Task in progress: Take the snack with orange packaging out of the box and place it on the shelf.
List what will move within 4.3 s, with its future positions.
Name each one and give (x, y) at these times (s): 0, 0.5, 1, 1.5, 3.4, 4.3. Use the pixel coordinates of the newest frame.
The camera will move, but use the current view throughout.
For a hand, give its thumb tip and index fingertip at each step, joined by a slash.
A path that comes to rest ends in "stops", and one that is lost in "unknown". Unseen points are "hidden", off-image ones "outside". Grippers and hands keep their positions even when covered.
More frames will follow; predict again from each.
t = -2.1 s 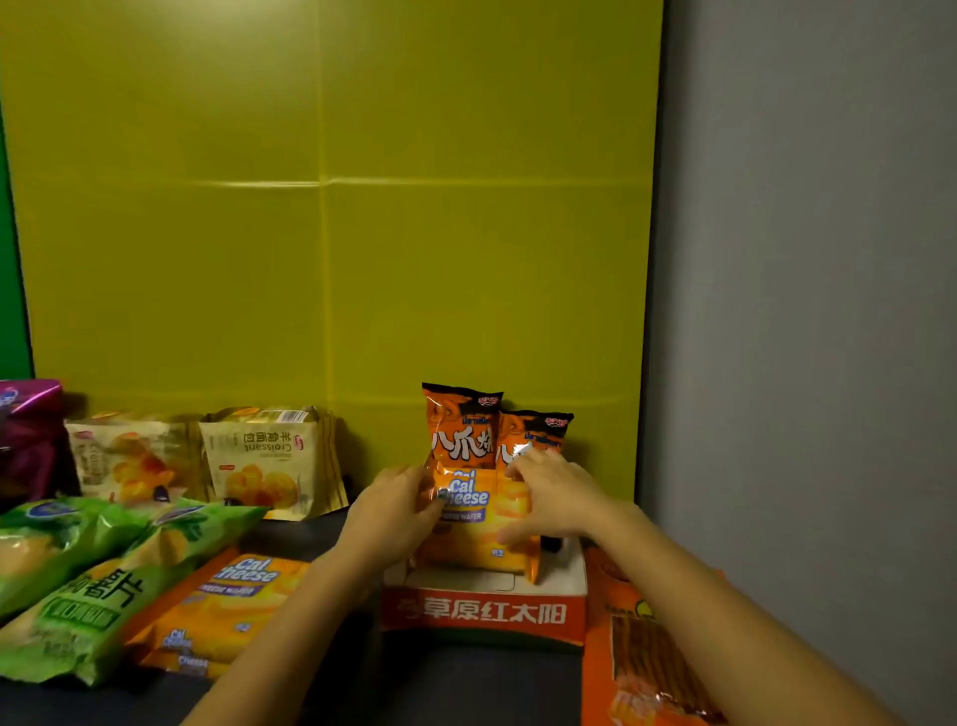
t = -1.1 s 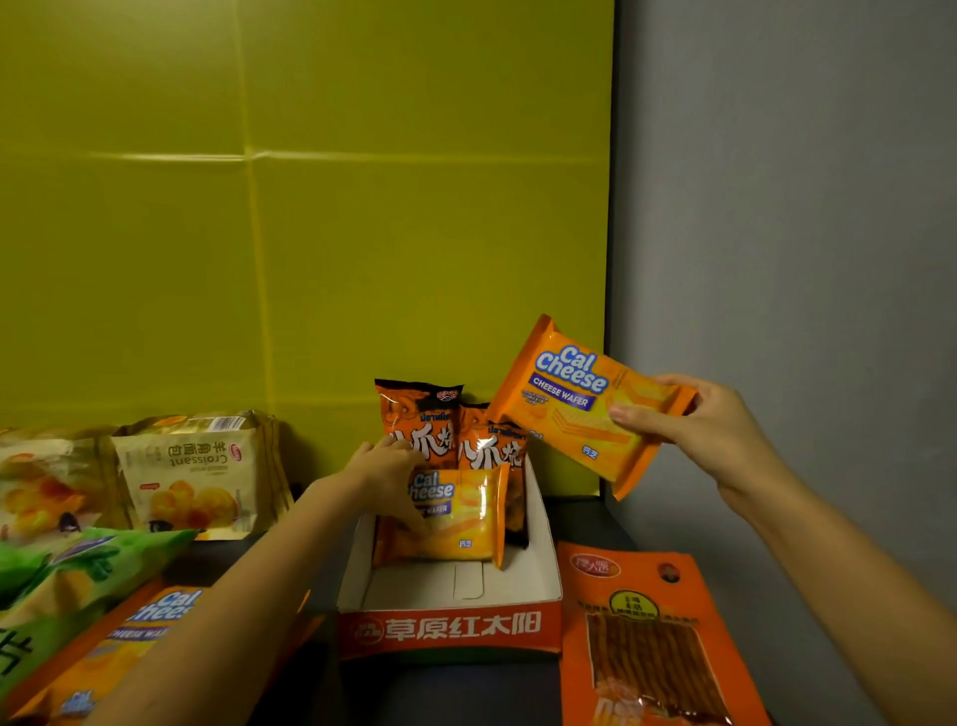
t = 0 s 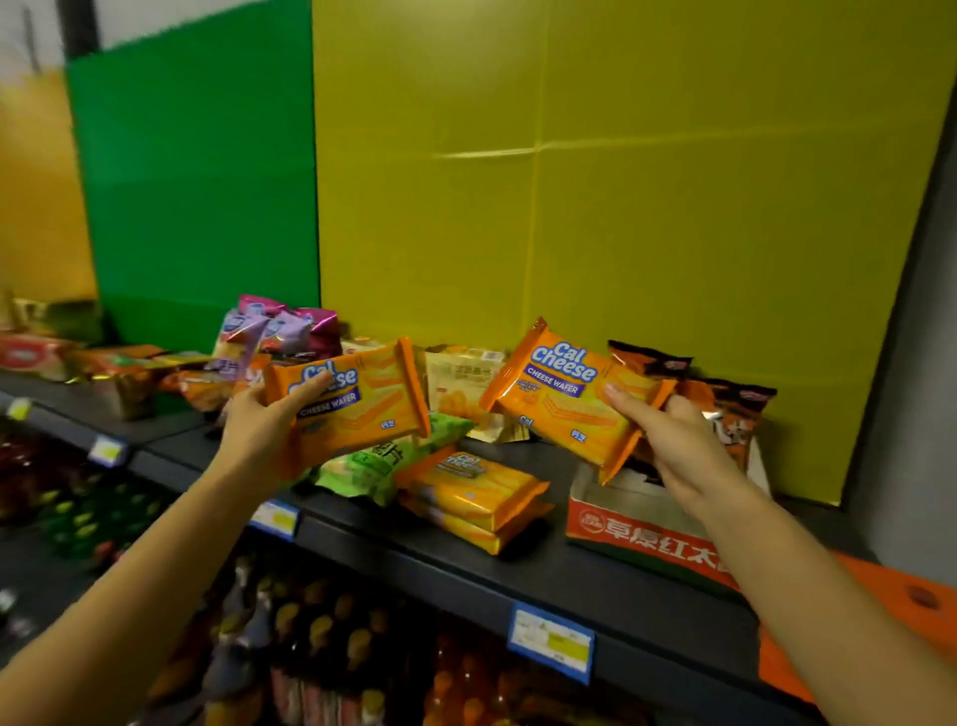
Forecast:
orange Cal Cheese wafer pack: (576, 398) (273, 381) (129, 350) (132, 299) (179, 345) (107, 329)
orange Cal Cheese wafer pack: (344, 401) outside outside outside (132, 353) (100, 344)
left hand: (331, 376)/(326, 378) outside outside outside (129, 348)/(125, 350) (9, 352)/(66, 332)
right hand: (602, 386)/(603, 377) (290, 366)/(299, 362) (129, 332)/(142, 333) (131, 289)/(135, 292) (193, 338)/(222, 335) (61, 363)/(127, 355)

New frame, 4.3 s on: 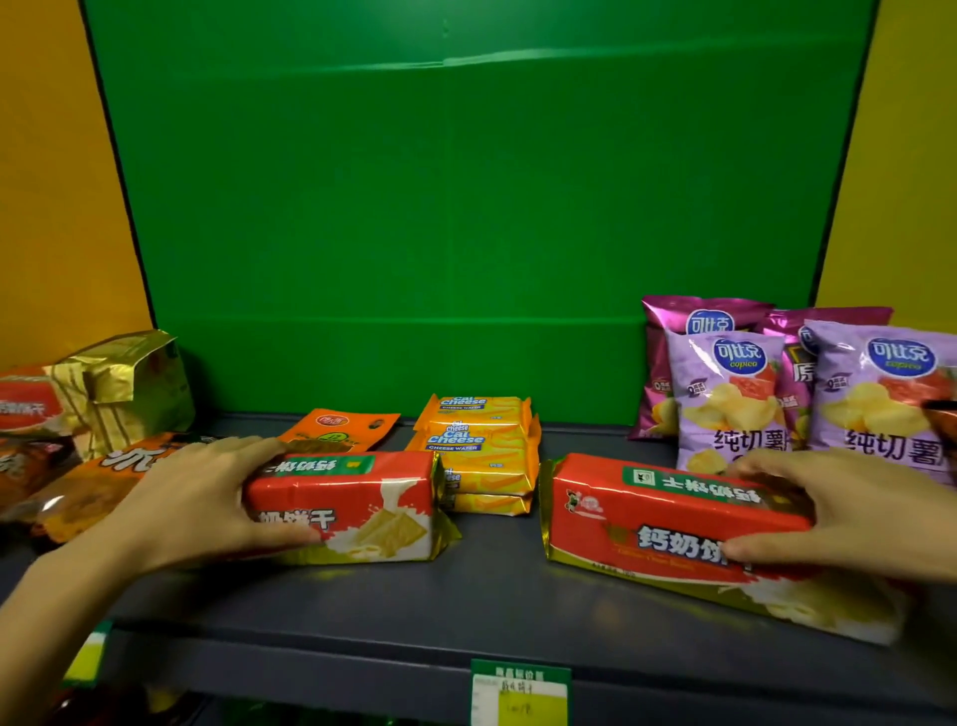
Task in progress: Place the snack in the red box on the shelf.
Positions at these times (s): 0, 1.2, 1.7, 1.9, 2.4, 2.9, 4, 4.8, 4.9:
red biscuit box: (332, 507) outside outside outside outside outside outside outside outside
red biscuit box: (710, 539) (373, 509) outside outside outside outside outside stops
left hand: (318, 539)/(303, 434) outside unknown
right hand: (740, 561)/(704, 476) (385, 596)/(410, 460) outside outside outside outside/(16, 368) outside outside outside

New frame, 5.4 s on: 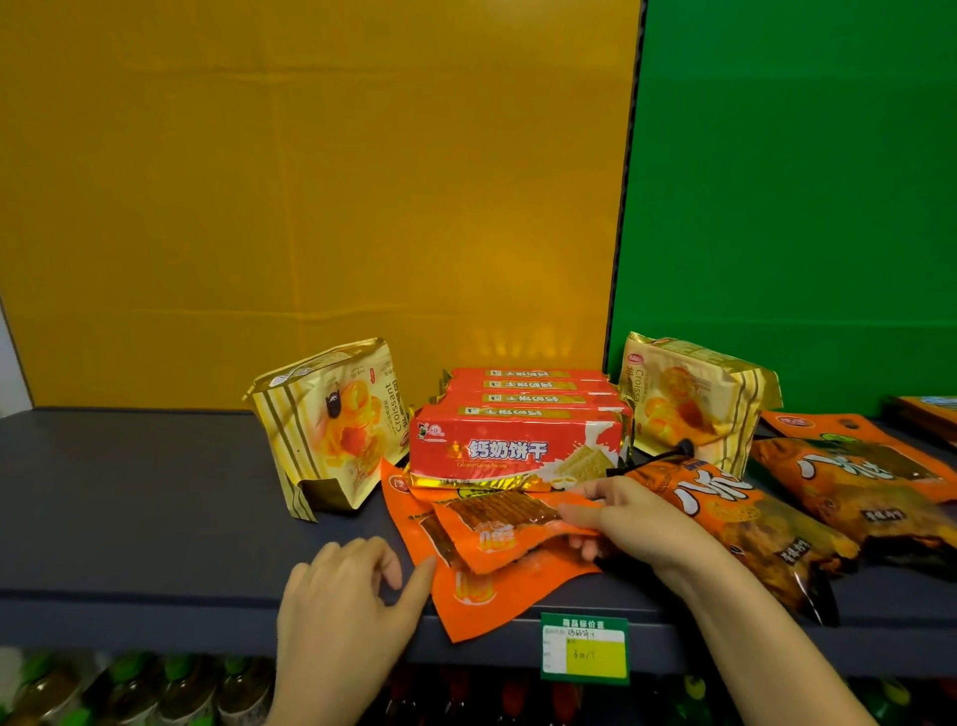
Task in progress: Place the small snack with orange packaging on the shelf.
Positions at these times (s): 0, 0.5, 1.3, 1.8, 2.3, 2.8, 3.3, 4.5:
orange spicy strip packet: (505, 518) (522, 497) (543, 525) (550, 564) (596, 582) outside outside (824, 441)
orange spicy strip packet: (471, 566) (484, 558) (450, 507) (337, 591) (484, 530) (682, 448) (921, 402) (842, 495)
left hand: (440, 552)/(397, 594) (478, 546)/(412, 543) (417, 482)/(386, 443) (306, 490)/(312, 466) unknown
right hand: (551, 502)/(551, 511) (590, 469)/(590, 461) (585, 483)/(573, 473) (617, 569)/(584, 558) (694, 535)/(654, 544) outside outside (954, 446)/(932, 431)

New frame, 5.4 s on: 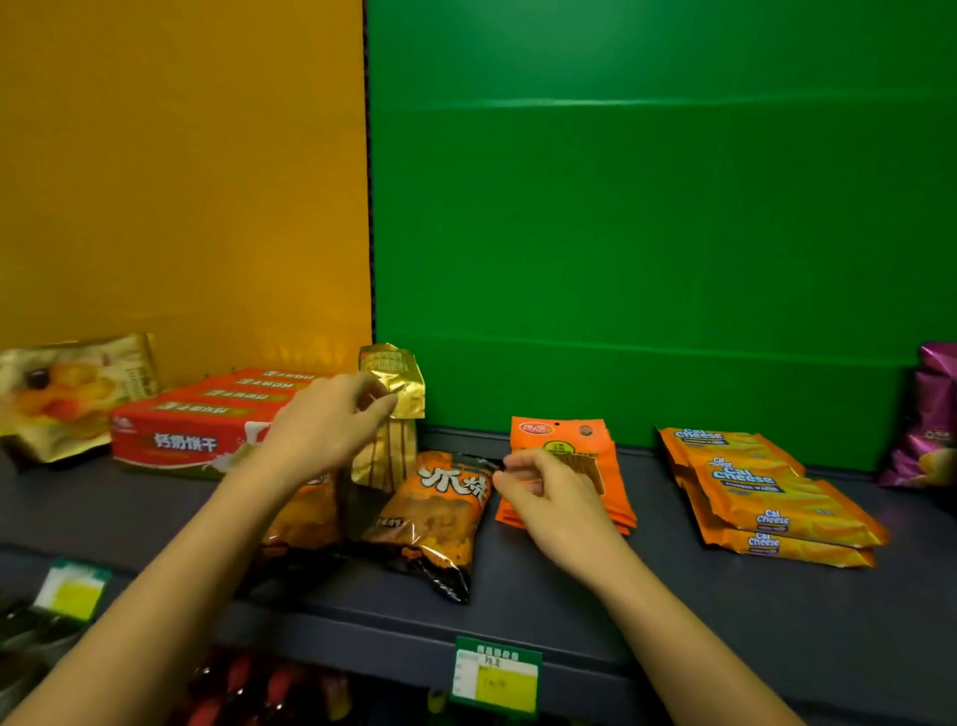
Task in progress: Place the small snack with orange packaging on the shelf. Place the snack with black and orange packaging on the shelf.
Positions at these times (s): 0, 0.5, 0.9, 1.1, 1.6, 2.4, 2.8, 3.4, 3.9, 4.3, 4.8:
black and orange snack bag: (299, 519) (290, 507) (282, 510) (269, 496) (394, 452) outside outside outside hidden outside outside
black and orange snack bag: (435, 516) (429, 513) (428, 516) (427, 519) (608, 500) hidden hidden hidden hidden hidden outside
left hand: (398, 388)/(388, 393) (316, 495)/(304, 508) (303, 519)/(277, 482) (284, 516)/(240, 453) (398, 496)/(382, 403) outside outside unknown
right hand: (492, 466)/(497, 451) (409, 479)/(476, 474) (378, 505)/(488, 468) (378, 515)/(479, 485) (556, 526)/(625, 483) unknown

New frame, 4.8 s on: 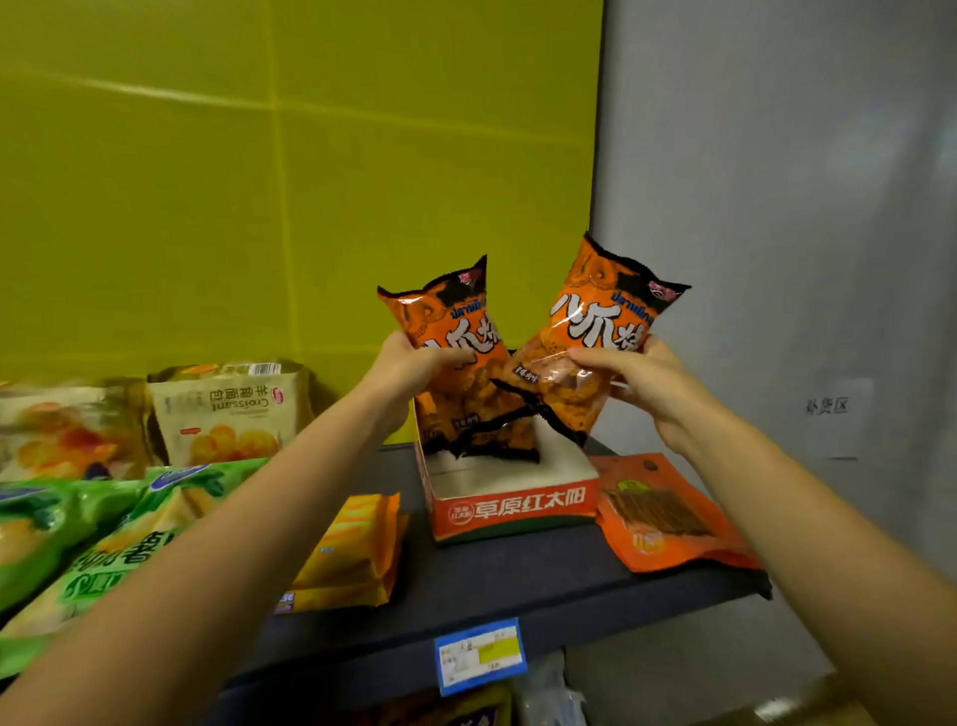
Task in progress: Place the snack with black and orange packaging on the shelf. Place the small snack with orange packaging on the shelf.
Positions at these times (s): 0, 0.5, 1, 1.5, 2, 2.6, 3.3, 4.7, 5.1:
black and orange snack bag: (456, 356) (454, 402) (443, 414) (463, 411) (458, 410) (458, 410) (458, 410) hidden hidden
black and orange snack bag: (594, 338) (534, 391) (516, 409) (517, 408) (517, 408) (517, 408) hidden hidden hidden
orange spicy strip packet: (661, 512) (661, 512) (661, 512) (661, 512) (661, 512) (701, 514) (631, 466) outside outside
orange spicy strip packet: hidden hidden hidden hidden (724, 563) (647, 537) (458, 506) hidden hidden
left hand: (477, 354)/(465, 337) (469, 402)/(421, 374) (458, 408)/(417, 373) (490, 390)/(469, 352) (615, 523)/(601, 519) (657, 517)/(632, 504) (389, 546)/(389, 520) unknown
right hand: (569, 351)/(588, 331) (525, 410)/(535, 373) (511, 424)/(533, 363) (555, 388)/(563, 368) (682, 498)/(708, 513) (725, 497)/(712, 510) (679, 428)/(664, 437) outside unknown

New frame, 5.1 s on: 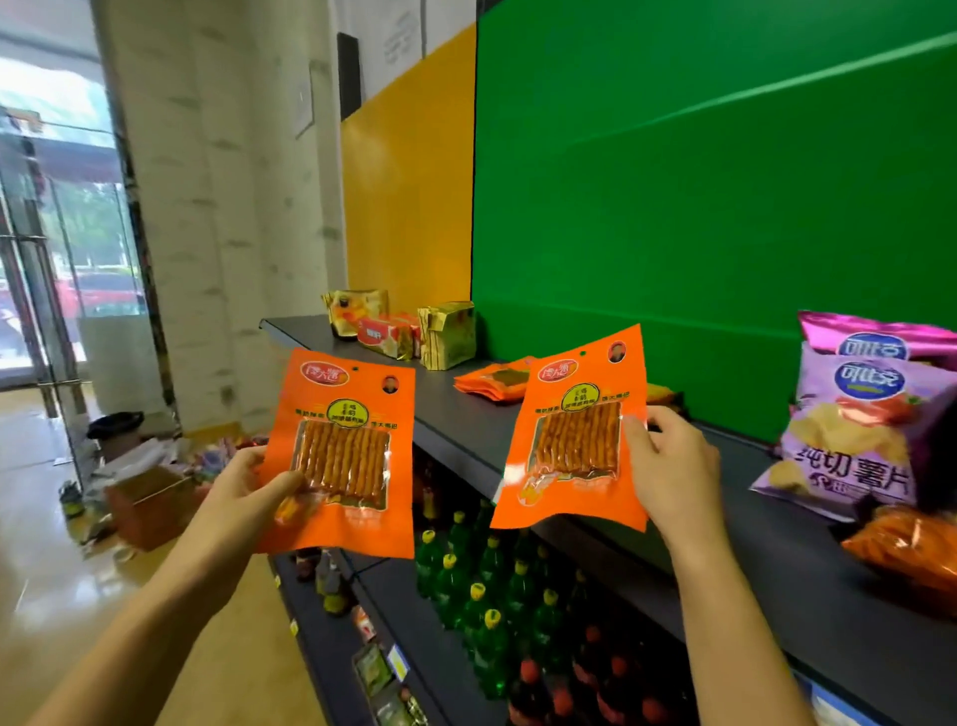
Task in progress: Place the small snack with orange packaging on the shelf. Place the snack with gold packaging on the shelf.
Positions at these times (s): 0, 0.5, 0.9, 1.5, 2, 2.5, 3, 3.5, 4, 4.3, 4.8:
orange spicy strip packet: (577, 434) (542, 360) (557, 318) (529, 356) (521, 375) (517, 373) stops
orange spicy strip packet: (342, 455) (363, 367) (440, 345) (485, 361) (492, 388) hidden hidden hidden hidden hidden hidden
left hand: (305, 461)/(295, 443) (349, 375)/(350, 364) (426, 354)/(434, 349) (483, 370)/(481, 366) (491, 363)/(499, 370) (487, 363)/(494, 355) (366, 326)/(367, 332) (307, 328)/(309, 331) unknown
right hand: (631, 408)/(619, 413) (562, 333)/(571, 339) (566, 301)/(572, 309) (544, 346)/(534, 357) (524, 368)/(544, 378) (515, 358)/(556, 354) (413, 302)/(452, 299) (418, 318)/(452, 301) unknown

